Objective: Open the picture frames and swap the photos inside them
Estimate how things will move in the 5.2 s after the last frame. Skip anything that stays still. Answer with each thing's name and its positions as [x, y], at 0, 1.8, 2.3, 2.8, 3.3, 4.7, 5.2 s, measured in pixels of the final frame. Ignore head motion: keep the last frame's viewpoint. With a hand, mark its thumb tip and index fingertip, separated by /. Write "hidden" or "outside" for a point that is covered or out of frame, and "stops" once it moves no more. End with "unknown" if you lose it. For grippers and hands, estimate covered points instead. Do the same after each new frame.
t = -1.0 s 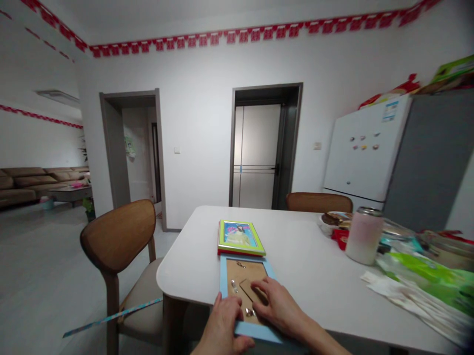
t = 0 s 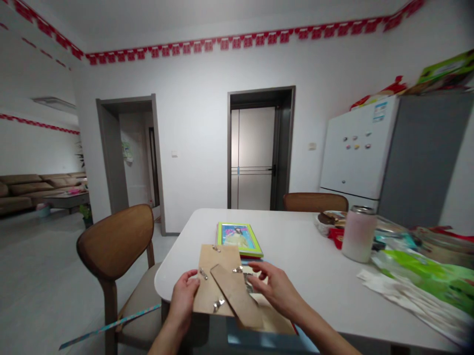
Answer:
light blue picture frame: [270, 330] [268, 305] [273, 307] [271, 305] [265, 300] stops
brown backing board of the blue frame: [222, 282] [189, 287] [189, 287] [189, 287] [189, 287] [189, 287] [193, 288]
pink portrait photo with cream back: [270, 311] [236, 278] [226, 296] [225, 295] [252, 277] [260, 300] [258, 291]
left hand: [203, 277]/[201, 273] [227, 294]/[226, 272] [209, 307]/[203, 291] [226, 339]/[237, 305] [235, 282]/[235, 273] outside/[258, 327] [177, 319]/[180, 290]
right hand: [254, 277]/[249, 267] [285, 292]/[283, 274] [292, 290]/[289, 278] [288, 289]/[285, 281] [265, 279]/[255, 271] [272, 286]/[270, 284] [212, 305]/[211, 287]

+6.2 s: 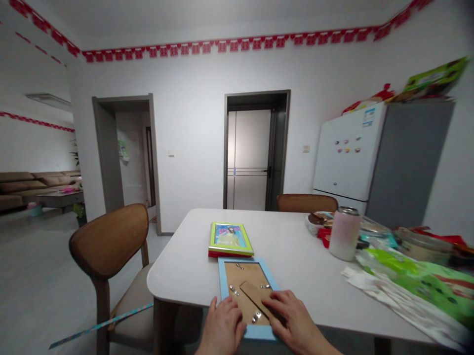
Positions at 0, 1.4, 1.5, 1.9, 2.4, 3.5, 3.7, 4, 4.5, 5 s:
light blue picture frame: [250, 296] [253, 298] [253, 300] [246, 298] [242, 298] [249, 295] [246, 296] [248, 296] [283, 292] [306, 267]
brown backing board of the blue frame: [249, 292] [236, 291] [236, 291] [236, 291] [236, 291] [236, 291] [236, 291] [247, 291] [291, 290] hidden
left hand: [244, 327]/[249, 321] [248, 348]/[242, 309] [247, 351]/[242, 310] [247, 354]/[244, 316] [247, 353]/[243, 316] [242, 346]/[241, 308] [240, 339]/[242, 315] [245, 350]/[243, 318] [277, 354]/[278, 330] [292, 283]/[280, 255]
right hand: [272, 316]/[260, 302] [271, 287]/[266, 289] [267, 284]/[262, 282] [242, 266]/[241, 269] [239, 263]/[240, 263] [246, 299]/[237, 305] [263, 328]/[251, 337] [271, 317]/[255, 298] [295, 314]/[275, 318] [330, 277]/[333, 269]

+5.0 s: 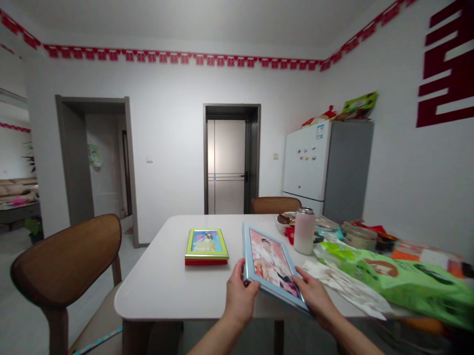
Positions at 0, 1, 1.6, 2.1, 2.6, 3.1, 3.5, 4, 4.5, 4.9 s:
lime green picture frame: [207, 244] [205, 243] [207, 280] [215, 307] [213, 306] [208, 305] [208, 307] [211, 300] stops
brown backing board of the green frame: hidden hidden [178, 272] [201, 301] [191, 298] [191, 298] [191, 298] [191, 298] [191, 298] [199, 296]
right hand: [292, 273]/[295, 266] [210, 263]/[208, 256] [225, 260]/[225, 249] [237, 298]/[232, 282] [230, 289]/[227, 293] [207, 273]/[208, 278] [202, 276]/[201, 276] [196, 292]/[194, 295] [217, 327]/[209, 325] [217, 312]/[210, 298]

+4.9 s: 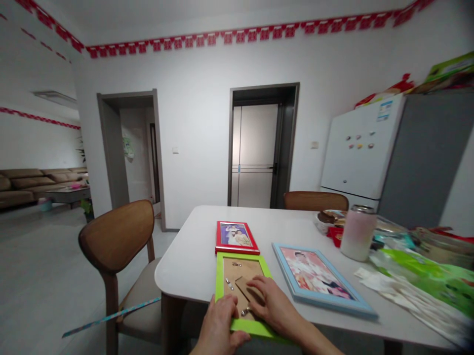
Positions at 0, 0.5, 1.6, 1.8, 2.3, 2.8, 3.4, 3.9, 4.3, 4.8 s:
lime green picture frame: [248, 292] [255, 317] [255, 286] [256, 286] [261, 293] [260, 294] [256, 293] stops
brown backing board of the green frame: [247, 286] [232, 274] [184, 278] [184, 278] [184, 278] [184, 278] [184, 278] [184, 278] [184, 278] [189, 276]
blue photo of a woman in a yellow dress: hidden hidden [252, 279] [247, 272] [215, 283] [216, 286] [218, 257] [259, 285] [255, 284] [252, 289]
left hand: [244, 337]/[241, 306] [225, 287]/[222, 271] [255, 308]/[248, 278] [270, 310]/[273, 286] [196, 290]/[193, 274] [201, 304]/[201, 288] [208, 275]/[214, 262] [233, 287]/[227, 272] [240, 320]/[240, 293] [197, 330]/[202, 288]
right hand: [253, 302]/[244, 287] [245, 284]/[238, 270] [274, 278]/[276, 258] [270, 273]/[275, 257] [281, 287]/[277, 274] [280, 292]/[277, 285] [263, 284]/[259, 274] [273, 274]/[265, 266] [267, 268]/[258, 266] [258, 271]/[257, 266]

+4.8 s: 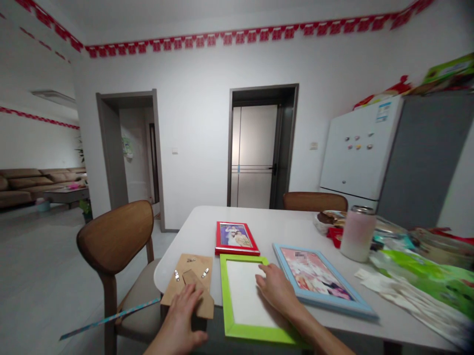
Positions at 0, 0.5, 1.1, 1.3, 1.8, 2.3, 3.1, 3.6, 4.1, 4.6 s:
brown backing board of the green frame: [190, 280] [195, 279] [254, 293] [254, 291] [252, 292] [252, 292] [252, 292] [252, 292] [252, 292] [255, 289]
left hand: [197, 334]/[202, 291] [182, 305]/[191, 287] [251, 319]/[255, 317] [251, 324]/[251, 317] [254, 344]/[244, 302] [255, 351]/[246, 305] [259, 354]/[248, 310] [255, 352]/[246, 309] [251, 344]/[246, 308] [253, 352]/[248, 314]
right hand: [259, 274]/[258, 269] [209, 300]/[206, 276] [277, 317]/[267, 301] [271, 310]/[264, 305] [270, 286]/[269, 295] [249, 270]/[247, 272] [245, 262]/[246, 264] [238, 287]/[234, 291] [251, 302]/[242, 307] [271, 314]/[255, 299]

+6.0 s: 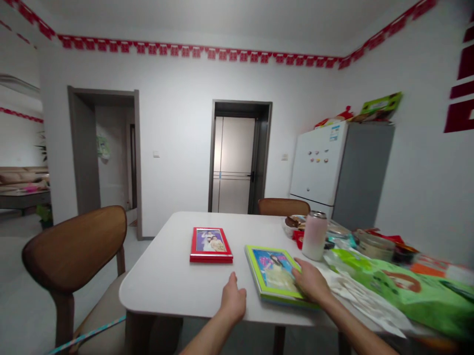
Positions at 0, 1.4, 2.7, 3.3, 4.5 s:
red picture frame: [211, 244] [218, 296] [215, 303] [216, 306] [219, 328]
brown backing board of the red frame: hidden [218, 293] [213, 301] [213, 301] [204, 282]
left hand: [242, 292]/[233, 273] [237, 333]/[244, 321] [192, 315]/[193, 287] [191, 316]/[194, 287] [190, 286]/[192, 285]
right hand: [293, 266]/[292, 259] [241, 284]/[242, 269] [199, 292]/[197, 296] [212, 274]/[211, 272] [213, 288]/[209, 278]

